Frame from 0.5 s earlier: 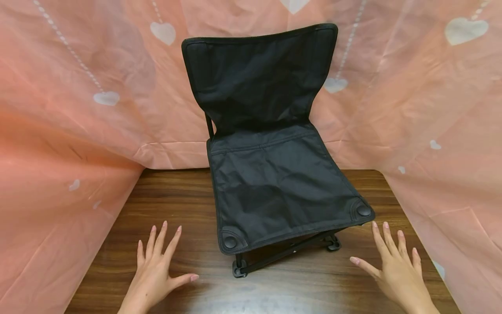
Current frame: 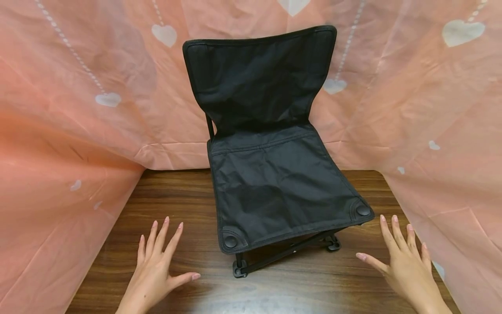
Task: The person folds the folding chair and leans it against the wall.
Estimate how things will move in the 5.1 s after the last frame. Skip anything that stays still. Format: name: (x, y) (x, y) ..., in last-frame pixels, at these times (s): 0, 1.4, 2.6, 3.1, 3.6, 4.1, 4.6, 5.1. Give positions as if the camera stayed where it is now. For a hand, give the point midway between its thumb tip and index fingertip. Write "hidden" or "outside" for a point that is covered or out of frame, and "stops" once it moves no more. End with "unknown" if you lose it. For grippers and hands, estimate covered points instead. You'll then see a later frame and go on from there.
left hand: (196, 249) (220, 254) (251, 251) (245, 247) (233, 250) (219, 251) (215, 254) (207, 250)
right hand: (375, 235) (365, 227) (359, 221) (354, 226) (351, 238) (344, 250) (338, 258) (333, 261)

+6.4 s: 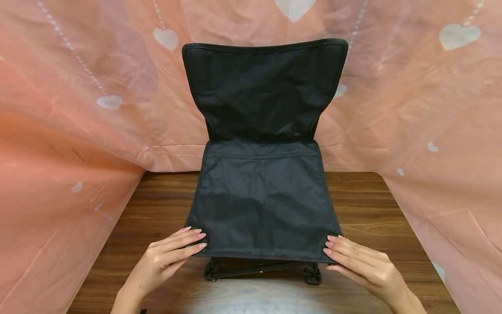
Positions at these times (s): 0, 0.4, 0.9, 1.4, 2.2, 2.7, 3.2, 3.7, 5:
black folding chair: (264, 162) (263, 164) (263, 166) (263, 167) (265, 169) (264, 170) (263, 171) (267, 175) (278, 182)
left hand: (203, 252) (203, 250) (208, 247) (211, 244) (225, 237) (227, 238) (229, 237) (237, 233) (267, 227)
right hand: (332, 261) (332, 262) (332, 259) (330, 256) (323, 247) (323, 244) (318, 241) (312, 239) (295, 234)

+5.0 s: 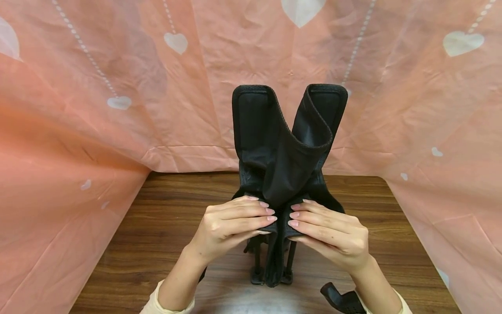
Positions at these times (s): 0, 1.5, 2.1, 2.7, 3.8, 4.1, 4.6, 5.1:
left hand: (272, 226) (279, 227) (277, 229) (265, 226) (230, 210) (234, 218) (237, 233) (246, 246)
right hand: (299, 233) (298, 232) (298, 233) (323, 235) (333, 216) (319, 232) (303, 245) (295, 254)

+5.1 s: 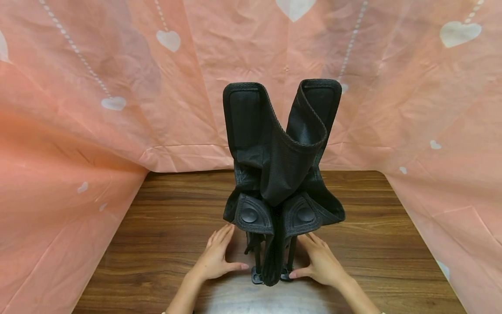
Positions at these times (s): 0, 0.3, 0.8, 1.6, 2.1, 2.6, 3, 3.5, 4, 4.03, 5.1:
black folding chair: (278, 181) (278, 181) (278, 181) (278, 181) (278, 179) (277, 171) (275, 163) (273, 157) (273, 149) (273, 148) (271, 137)
left hand: (245, 245) (251, 253) (257, 261) (258, 260) (259, 259) (258, 254) (258, 245) (259, 237) (259, 227) (259, 227) (258, 214)
right hand: (295, 251) (292, 254) (291, 257) (289, 258) (288, 256) (287, 248) (285, 241) (285, 237) (283, 228) (283, 227) (281, 213)

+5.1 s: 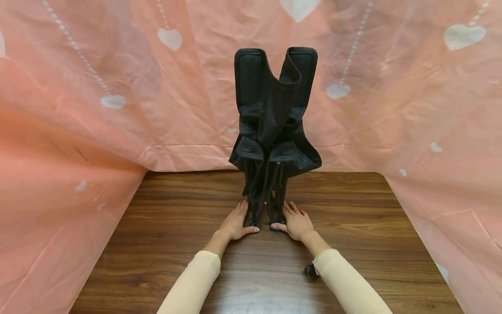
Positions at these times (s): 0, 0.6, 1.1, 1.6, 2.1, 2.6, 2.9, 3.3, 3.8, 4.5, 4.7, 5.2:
black folding chair: (271, 137) (271, 133) (270, 129) (269, 126) (269, 123) (267, 121) stops
left hand: (258, 215) (257, 211) (257, 207) (257, 203) stops
right hand: (281, 214) (280, 209) (280, 205) (279, 201) stops

